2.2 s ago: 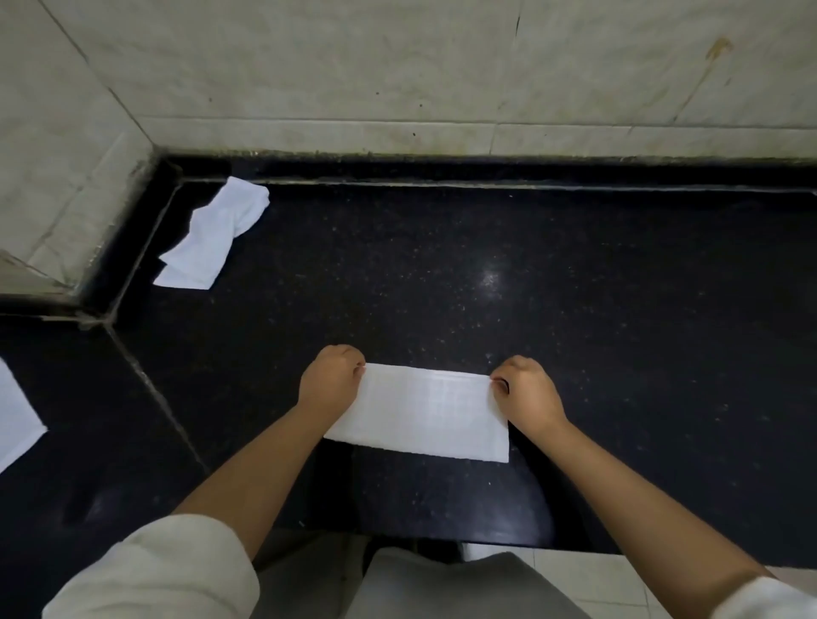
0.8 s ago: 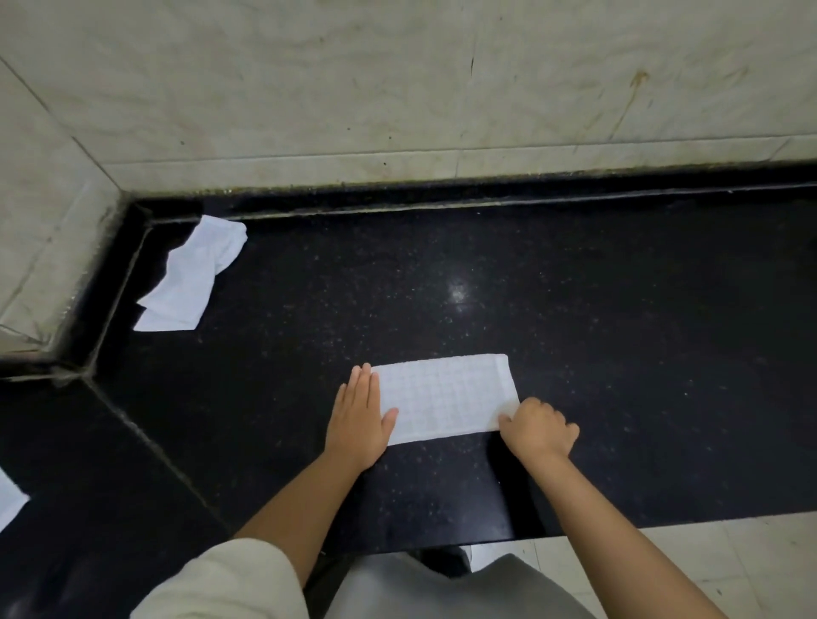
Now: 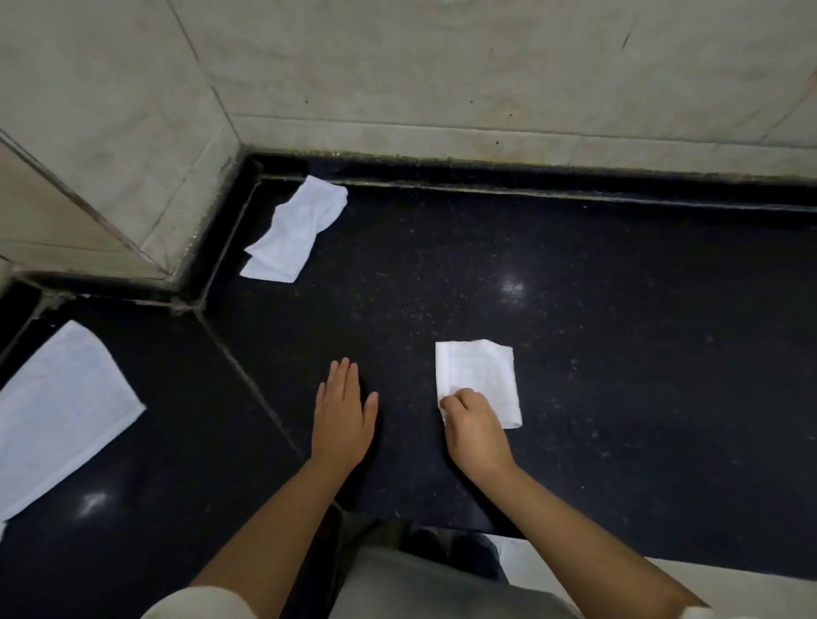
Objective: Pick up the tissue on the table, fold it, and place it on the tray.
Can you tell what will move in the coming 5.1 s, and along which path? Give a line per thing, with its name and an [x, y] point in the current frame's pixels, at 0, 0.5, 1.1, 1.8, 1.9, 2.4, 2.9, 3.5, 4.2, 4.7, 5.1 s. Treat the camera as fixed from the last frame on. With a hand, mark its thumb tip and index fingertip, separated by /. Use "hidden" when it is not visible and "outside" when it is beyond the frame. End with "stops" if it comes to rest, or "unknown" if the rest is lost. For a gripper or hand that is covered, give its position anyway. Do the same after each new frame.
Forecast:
white tissue cloth: [477, 378] [476, 381] [483, 386] [479, 383] [479, 385] [579, 410] outside hidden hidden outside outside
left hand: [370, 386]/[348, 355] [466, 424]/[467, 404] [466, 386]/[458, 343] [471, 421]/[465, 370] [461, 445]/[453, 401] [534, 422]/[539, 427] outside unknown
right hand: [457, 433]/[448, 427] [517, 463]/[499, 432] [514, 346]/[513, 360] [506, 425]/[499, 414] [505, 408]/[499, 407] [622, 428]/[603, 416] outside unknown

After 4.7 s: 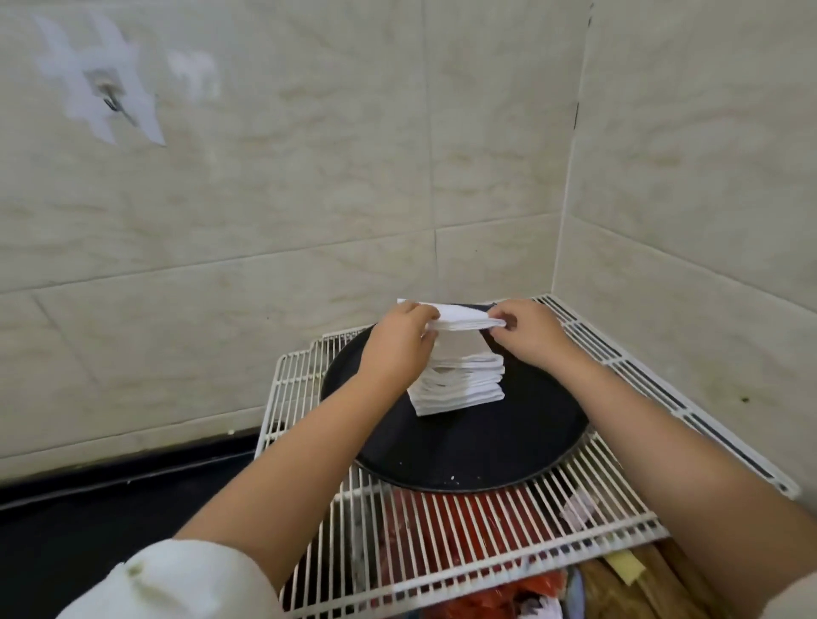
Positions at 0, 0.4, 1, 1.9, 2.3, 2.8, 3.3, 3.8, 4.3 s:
white tissue cloth: [456, 318] [453, 333] [362, 368] hidden hidden hidden hidden hidden hidden
left hand: [430, 327]/[432, 310] [435, 362]/[436, 339] outside unknown
right hand: [498, 325]/[487, 327] [501, 366]/[503, 374] outside unknown

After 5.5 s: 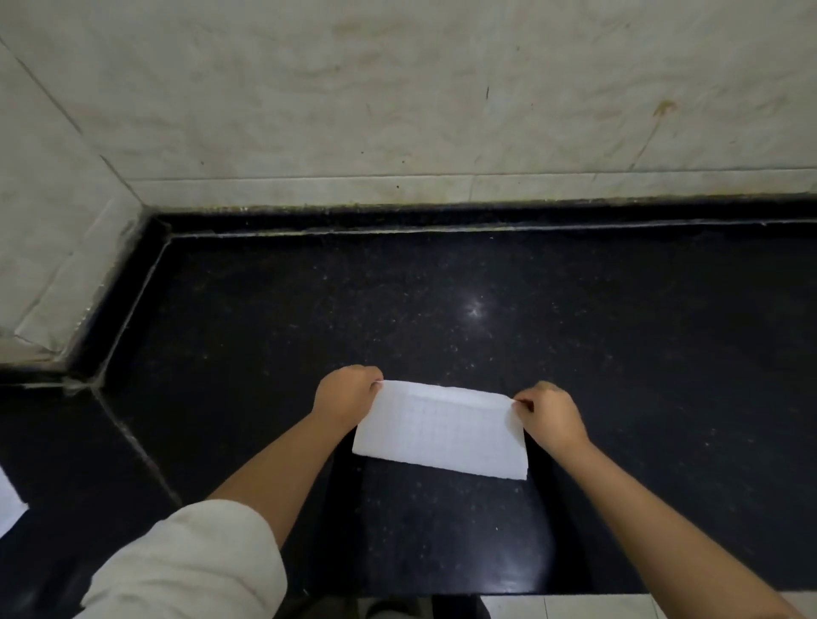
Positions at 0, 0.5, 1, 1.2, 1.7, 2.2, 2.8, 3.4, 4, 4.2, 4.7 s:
white tissue cloth: [442, 429] [441, 431] [439, 377] [447, 406] [455, 410] [406, 392] [401, 405] [432, 412] outside outside outside
left hand: [372, 374]/[375, 377] [368, 418]/[372, 405] [356, 409]/[355, 414] [351, 458]/[346, 468] [414, 407]/[400, 367] [346, 391]/[331, 360] [354, 441]/[362, 428] [393, 450]/[398, 452] outside outside outside
right hand: [526, 400]/[517, 407] [516, 399]/[508, 399] [535, 419]/[529, 416] [539, 463]/[527, 450] [523, 434]/[527, 444] [413, 398]/[412, 402] [429, 471]/[412, 441] [466, 432]/[451, 423] outside outside unknown

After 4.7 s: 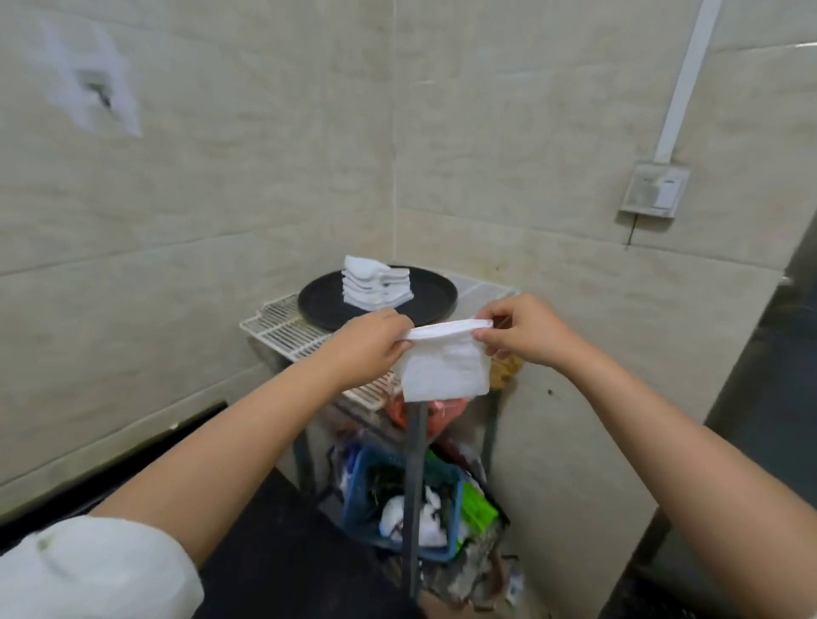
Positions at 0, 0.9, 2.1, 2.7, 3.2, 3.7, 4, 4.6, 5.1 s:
white tissue cloth: [446, 360] [376, 259] hidden hidden hidden hidden hidden hidden hidden
left hand: [409, 338]/[397, 340] [374, 267]/[367, 264] unknown
right hand: [475, 330]/[469, 329] [400, 267]/[392, 266] unknown

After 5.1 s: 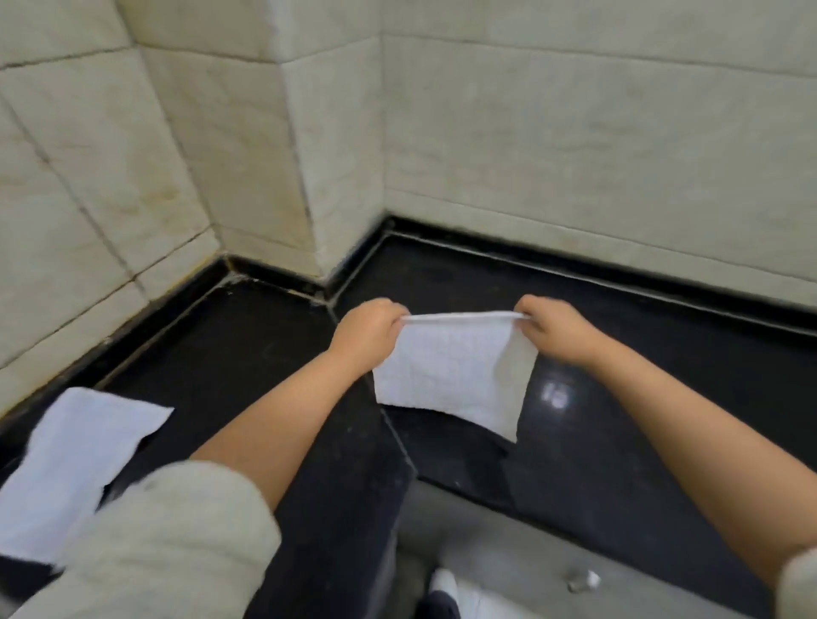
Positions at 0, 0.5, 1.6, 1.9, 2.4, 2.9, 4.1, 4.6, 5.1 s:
white tissue cloth: [456, 368] [626, 361] [576, 434] [590, 415] [590, 426] [614, 383] [589, 406] [570, 401] [564, 403]
left hand: [401, 312]/[409, 313] [549, 340]/[557, 340] [534, 371]/[528, 369] [538, 356]/[542, 348] [544, 367]/[541, 363] [549, 379]/[533, 383] [562, 383]/[552, 356] [497, 374]/[482, 362] [503, 378]/[492, 365]
right hand: [518, 317]/[515, 320] [710, 399]/[705, 404] [659, 415]/[646, 410] [681, 392]/[665, 391] [681, 408]/[665, 412] [715, 420]/[700, 423] [646, 395]/[654, 387] [566, 411]/[559, 408] [542, 422]/[536, 413]

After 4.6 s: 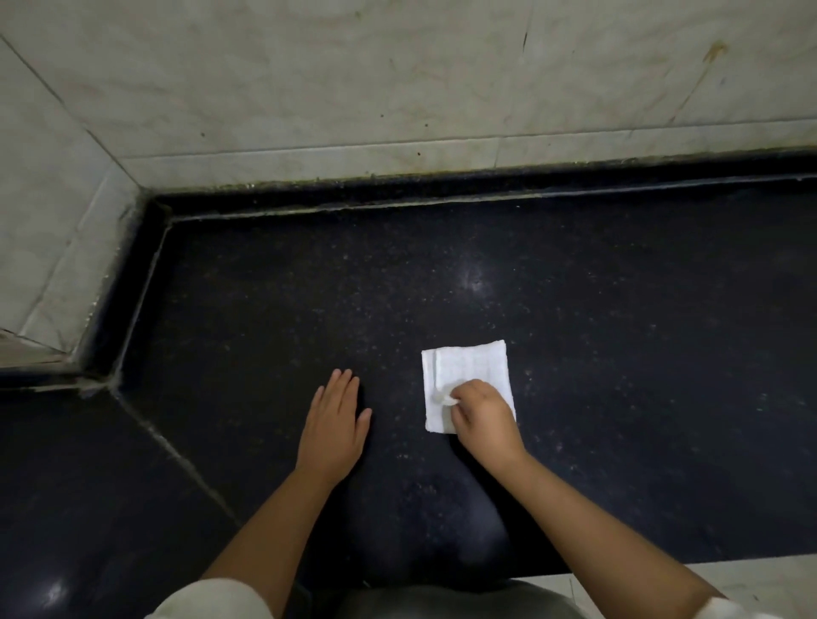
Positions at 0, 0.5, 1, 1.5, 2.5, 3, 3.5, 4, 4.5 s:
white tissue cloth: [467, 378] [460, 383] [460, 386] [662, 427] outside outside outside outside outside
left hand: [368, 405]/[351, 375] [375, 409]/[364, 375] [455, 439]/[437, 429] [580, 414]/[572, 413] outside outside outside outside outside
right hand: [463, 407]/[456, 405] [442, 435]/[432, 421] [500, 431]/[487, 419] [683, 437]/[656, 422] outside outside outside outside outside

